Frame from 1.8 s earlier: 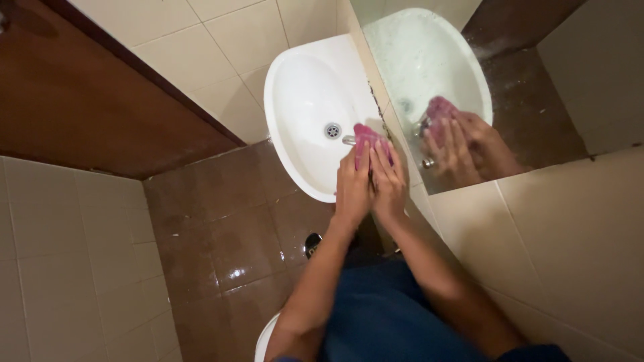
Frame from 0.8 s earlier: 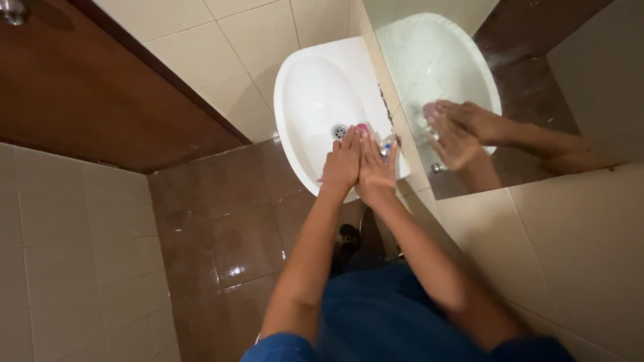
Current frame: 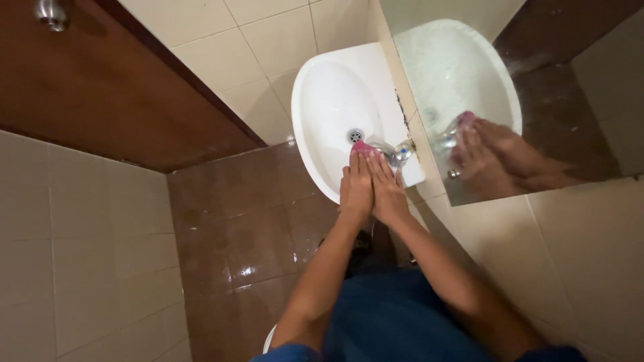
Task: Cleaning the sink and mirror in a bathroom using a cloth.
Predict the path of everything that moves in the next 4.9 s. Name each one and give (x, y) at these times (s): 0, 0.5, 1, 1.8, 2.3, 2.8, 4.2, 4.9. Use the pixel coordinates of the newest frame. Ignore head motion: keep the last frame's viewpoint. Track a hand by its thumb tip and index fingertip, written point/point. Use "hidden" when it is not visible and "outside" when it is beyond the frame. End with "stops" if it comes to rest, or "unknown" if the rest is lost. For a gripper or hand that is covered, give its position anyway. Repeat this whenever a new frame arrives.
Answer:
pink cloth: (362, 151) (368, 146) (323, 165) (318, 180) (339, 189) (332, 184) (290, 166) (292, 174)
left hand: (364, 176)/(360, 154) (366, 169)/(367, 148) (349, 177)/(346, 163) (341, 191)/(338, 182) (349, 209)/(347, 194) (356, 200)/(354, 173) (303, 188)/(292, 167) (309, 201)/(295, 177)
right hand: (365, 194)/(370, 157) (364, 187)/(373, 148) (342, 194)/(342, 162) (349, 207)/(345, 180) (354, 208)/(351, 191) (361, 198)/(357, 169) (304, 215)/(300, 175) (314, 227)/(308, 183)

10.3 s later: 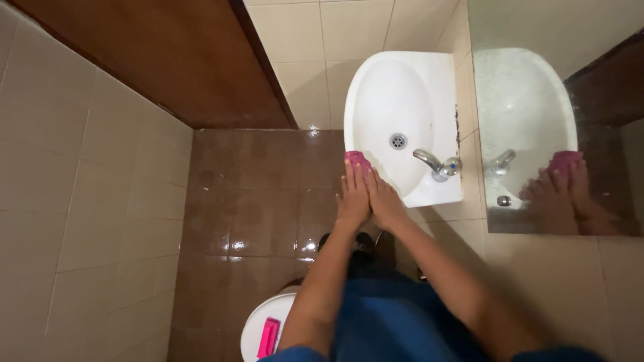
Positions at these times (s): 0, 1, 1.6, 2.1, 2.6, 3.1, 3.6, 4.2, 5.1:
left hand: (370, 194)/(356, 163) (369, 184)/(358, 162) (370, 182)/(356, 162) (367, 171)/(352, 153) (368, 184)/(351, 165) (361, 167)/(346, 149) (362, 180)/(345, 162) (356, 171)/(341, 151) (357, 183)/(340, 163)
right hand: (372, 207)/(372, 170) (367, 179)/(376, 178) (372, 187)/(369, 166) (366, 178)/(369, 157) (368, 189)/(368, 169) (363, 175)/(361, 156) (366, 185)/(362, 165) (356, 175)/(356, 151) (356, 186)/(355, 164)

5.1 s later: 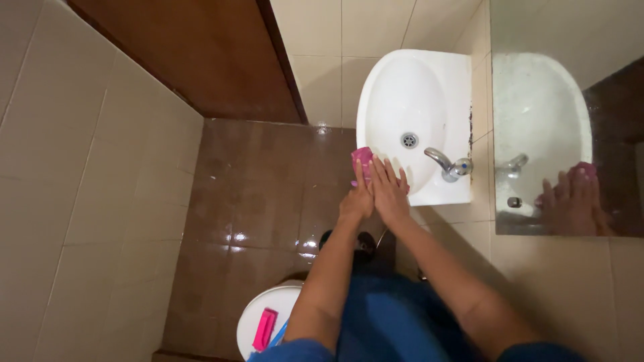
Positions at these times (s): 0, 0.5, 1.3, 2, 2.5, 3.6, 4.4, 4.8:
pink cloth: (363, 164) (362, 146) (361, 158) (361, 146) (361, 153) (365, 157) (361, 137) (364, 152)
left hand: (373, 181)/(357, 160) (371, 161)/(355, 142) (373, 172)/(357, 154) (371, 157)/(355, 140) (372, 166)/(356, 147) (377, 171)/(360, 151) (369, 153)/(356, 133) (373, 169)/(359, 148)
right hand: (372, 184)/(372, 162) (369, 167)/(368, 145) (372, 179)/(373, 155) (372, 167)/(371, 143) (373, 174)/(370, 149) (375, 177)/(373, 155) (368, 158)/(369, 136) (371, 172)/(376, 149)

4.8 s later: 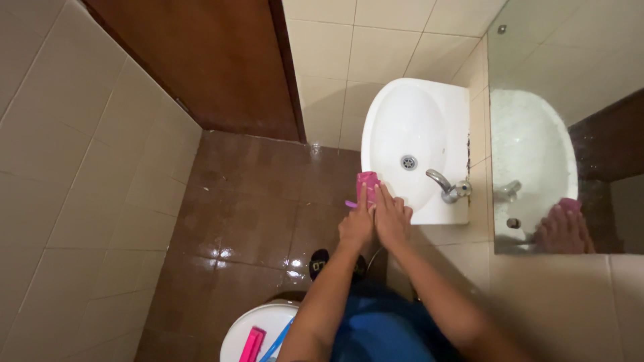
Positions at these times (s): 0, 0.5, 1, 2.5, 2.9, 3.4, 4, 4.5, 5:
pink cloth: (367, 187) (364, 173) (367, 190) (367, 197) (363, 176) (364, 181) (365, 182) (361, 171) (369, 195)
left hand: (376, 205)/(362, 183) (368, 190)/(357, 167) (377, 206)/(367, 185) (373, 215)/(367, 195) (369, 190)/(363, 172) (369, 192)/(364, 178) (374, 201)/(367, 180) (364, 184)/(359, 168) (377, 213)/(369, 191)
right hand: (373, 208)/(379, 186) (365, 194)/(370, 172) (376, 211)/(378, 189) (375, 220)/(375, 197) (370, 197)/(371, 174) (373, 199)/(374, 177) (374, 208)/(376, 181) (367, 192)/(368, 168) (380, 219)/(380, 192)

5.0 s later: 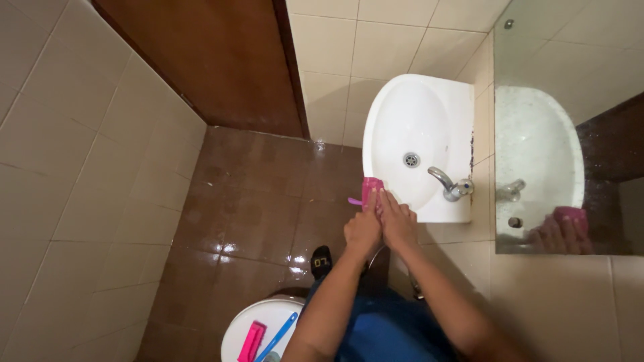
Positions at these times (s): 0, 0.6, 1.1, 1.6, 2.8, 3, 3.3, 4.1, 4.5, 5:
pink cloth: (372, 192) (362, 170) (363, 175) (360, 173) (360, 170) (361, 165) (364, 171) (446, 176) (448, 179) (457, 161)
left hand: (380, 210)/(372, 188) (365, 185)/(360, 167) (369, 191)/(363, 172) (367, 190)/(360, 169) (368, 186)/(362, 165) (369, 180)/(364, 162) (369, 183)/(365, 167) (428, 196)/(440, 172) (429, 201)/(440, 176) (436, 182)/(447, 160)
right hand: (384, 216)/(383, 189) (366, 189)/(369, 166) (370, 195)/(374, 171) (366, 193)/(372, 169) (368, 191)/(372, 169) (368, 188)/(372, 164) (370, 191)/(374, 171) (429, 205)/(448, 178) (428, 205)/(447, 181) (441, 190)/(457, 165)

